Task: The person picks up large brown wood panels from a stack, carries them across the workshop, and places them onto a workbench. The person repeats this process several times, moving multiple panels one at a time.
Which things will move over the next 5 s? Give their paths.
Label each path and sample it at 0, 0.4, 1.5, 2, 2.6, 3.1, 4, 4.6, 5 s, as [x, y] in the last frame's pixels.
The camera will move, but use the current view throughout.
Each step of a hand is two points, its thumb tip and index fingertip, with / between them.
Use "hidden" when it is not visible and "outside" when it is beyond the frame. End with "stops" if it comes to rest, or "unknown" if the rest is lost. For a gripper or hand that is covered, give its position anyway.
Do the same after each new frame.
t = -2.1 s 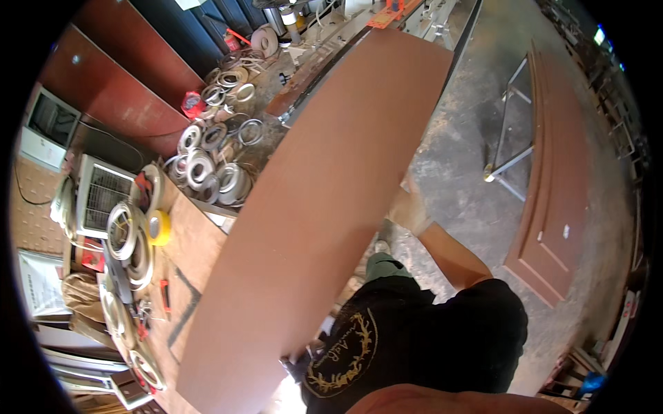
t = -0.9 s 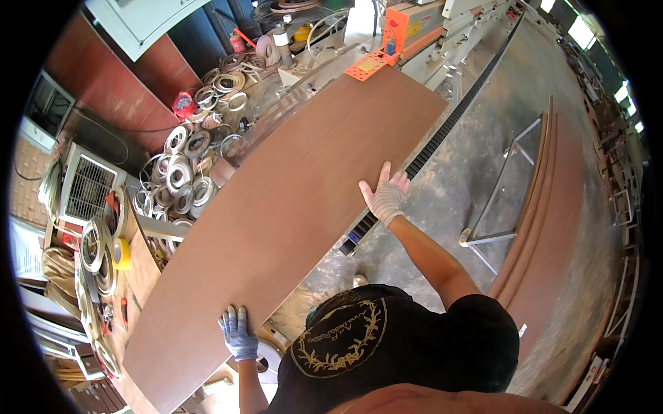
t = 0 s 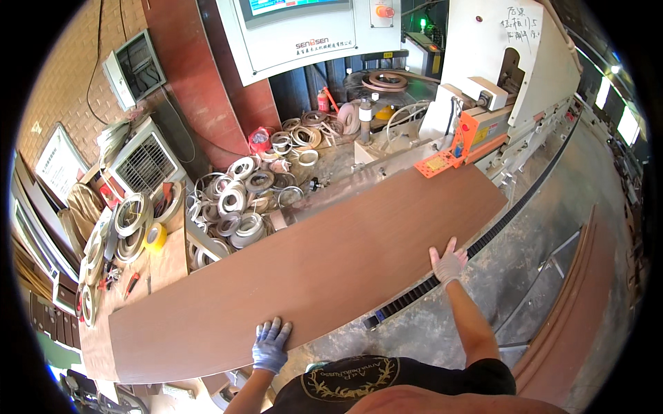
long narrow brown wood panel: [311, 266] [295, 265] [405, 264] [346, 293] [349, 303] [433, 266] [516, 251] stops
long narrow brown wood panel with white label: [582, 300] [582, 300] [582, 300] [582, 300] [582, 300] [582, 300] [566, 406] [562, 395] [549, 396]
left hand: [283, 344]/[290, 325] [302, 345]/[300, 317] [252, 358]/[246, 336] [275, 351]/[264, 327] [240, 359]/[224, 335] [273, 339]/[262, 319] outside/[432, 400] [456, 406]/[449, 402] outside
right hand: [432, 251]/[456, 239] [366, 92]/[371, 71] [475, 337]/[488, 321] outside outside outside outside outside outside

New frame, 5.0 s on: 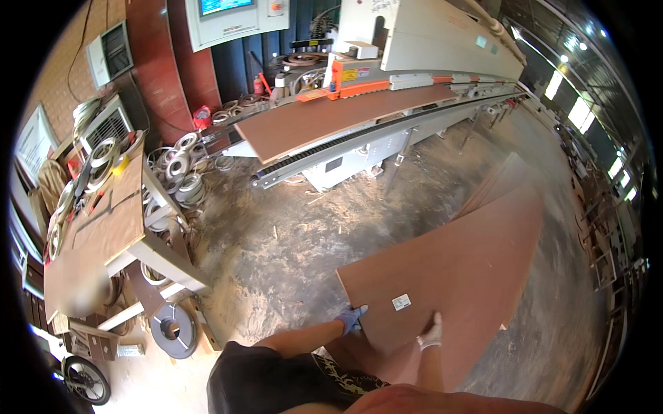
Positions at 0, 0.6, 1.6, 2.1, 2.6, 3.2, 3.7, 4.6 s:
long narrow brown wood panel with white label: [456, 264] [299, 269] [296, 263] [274, 236] [211, 192] [190, 182] [197, 170] [229, 141]
left hand: [365, 305]/[363, 305] [160, 286]/[166, 289] [219, 215]/[215, 210] [191, 187]/[184, 192] [120, 196]/[117, 204] [158, 248]/[161, 223] [159, 227]/[169, 209] [168, 225]/[173, 206]
right hand: [433, 313]/[427, 311] [340, 305]/[322, 299] [337, 295]/[330, 287] [341, 267]/[329, 262] [234, 210]/[230, 213] [213, 195]/[213, 199] [246, 162]/[272, 158] [251, 163]/[274, 153]

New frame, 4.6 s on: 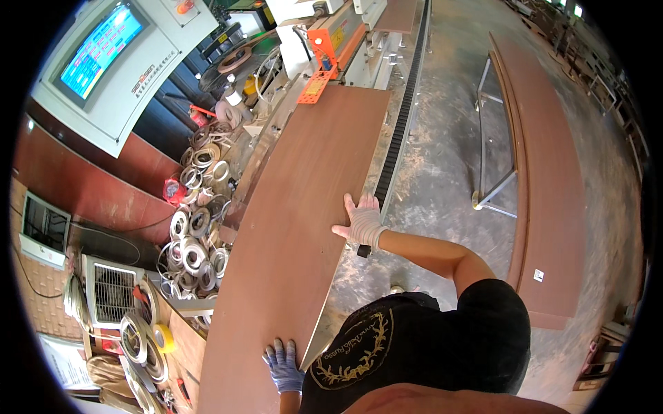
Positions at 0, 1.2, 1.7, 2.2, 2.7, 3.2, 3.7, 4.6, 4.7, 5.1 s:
long narrow brown wood panel with white label: [290, 228] [299, 206] [301, 202] [303, 197] [302, 212] [409, 214] stops
wide brown wood panel with white label: [549, 171] [549, 171] [549, 171] [549, 171] [549, 171] [549, 171] [546, 195] [525, 185] [525, 181] [524, 198]
left hand: [302, 360]/[290, 342] [304, 355]/[295, 330] [304, 352]/[295, 328] [308, 348]/[298, 321] [316, 318]/[307, 289] [394, 326]/[393, 307] [459, 333]/[459, 317] [451, 275]/[442, 277] [446, 273]/[439, 277] [473, 288]/[465, 292]
right hand: [337, 229]/[351, 194] [344, 214]/[354, 181] [344, 211]/[356, 178] [346, 205]/[357, 172] [356, 174]/[365, 147] [476, 302]/[488, 290] [558, 319]/[567, 322] [534, 311]/[532, 310] [532, 309]/[530, 309] [519, 309]/[517, 308]

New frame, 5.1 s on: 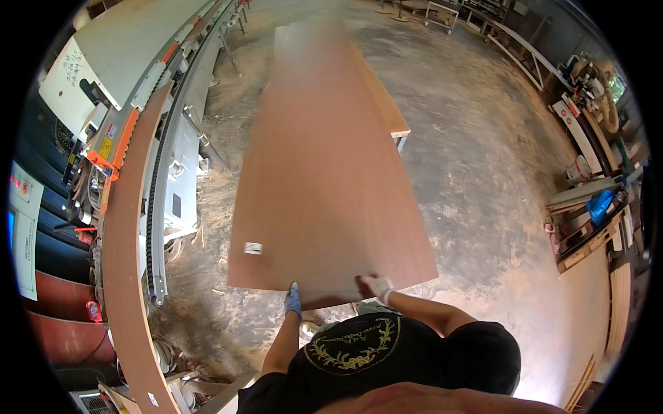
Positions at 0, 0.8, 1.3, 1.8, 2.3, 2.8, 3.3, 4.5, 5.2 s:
wide brown wood panel with white label: [326, 166] [309, 185] [287, 260] [267, 323] [267, 316] [272, 266] [262, 283] [217, 369] [226, 369]
left hand: [294, 283]/[297, 289] [296, 298]/[297, 296] [285, 409]/[287, 403] outside outside [180, 314]/[176, 320] [171, 330]/[171, 337] outside outside
right hand: [362, 279]/[367, 276] [348, 183]/[341, 188] [344, 249]/[334, 268] [315, 355]/[307, 372] [315, 362]/[312, 383] [339, 240]/[328, 243] [342, 245]/[335, 249] [260, 401]/[262, 397] [260, 402]/[265, 397]

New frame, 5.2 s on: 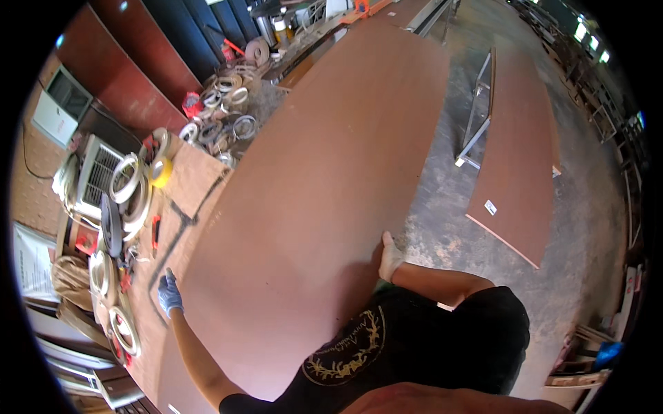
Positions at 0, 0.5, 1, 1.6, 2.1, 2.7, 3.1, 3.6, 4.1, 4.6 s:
wide brown wood panel with white label: [311, 212] [319, 206] [338, 151] [322, 139] [317, 137] [314, 137] [313, 127] [313, 126] [322, 118] [297, 170]
left hand: [174, 272]/[176, 279] [303, 355]/[288, 361] [313, 330]/[316, 320] [284, 314]/[291, 303] [271, 303]/[277, 292] [269, 303]/[273, 291] [269, 304]/[272, 294] [274, 306]/[274, 299] [291, 265]/[292, 256] [329, 209]/[331, 210]
right hand: [387, 231]/[378, 237] [378, 233]/[361, 248] [418, 129]/[409, 133] [391, 113]/[386, 123] [385, 108]/[381, 120] [384, 110]/[378, 120] [384, 108]/[380, 117] [386, 105]/[381, 114] [395, 91]/[390, 100] [390, 107]/[375, 115]

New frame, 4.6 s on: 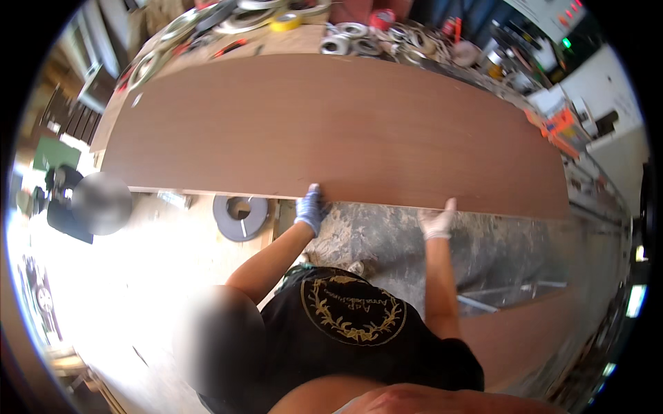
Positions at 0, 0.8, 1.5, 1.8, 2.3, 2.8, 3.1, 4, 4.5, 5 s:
wide brown wood panel with white label: [337, 135] [263, 134] [353, 124] [411, 126] [430, 127] [429, 148] [425, 155] [463, 163] [472, 180] [492, 182]
left hand: [315, 183]/[316, 185] [211, 201]/[199, 179] [180, 195]/[175, 173] [181, 186]/[165, 171] [190, 180]/[185, 160] [217, 182]/[216, 157] [239, 189]/[241, 154] [310, 187]/[321, 154] [355, 200]/[366, 166] [397, 206]/[408, 173]
right hand: [454, 196]/[439, 185] [382, 177]/[367, 163] [395, 230]/[385, 226] [365, 329]/[359, 326] [327, 378]/[328, 378] [316, 361]/[316, 360] [319, 362]/[318, 361] [329, 365]/[326, 363] [330, 370]/[328, 369] [343, 367]/[342, 366]

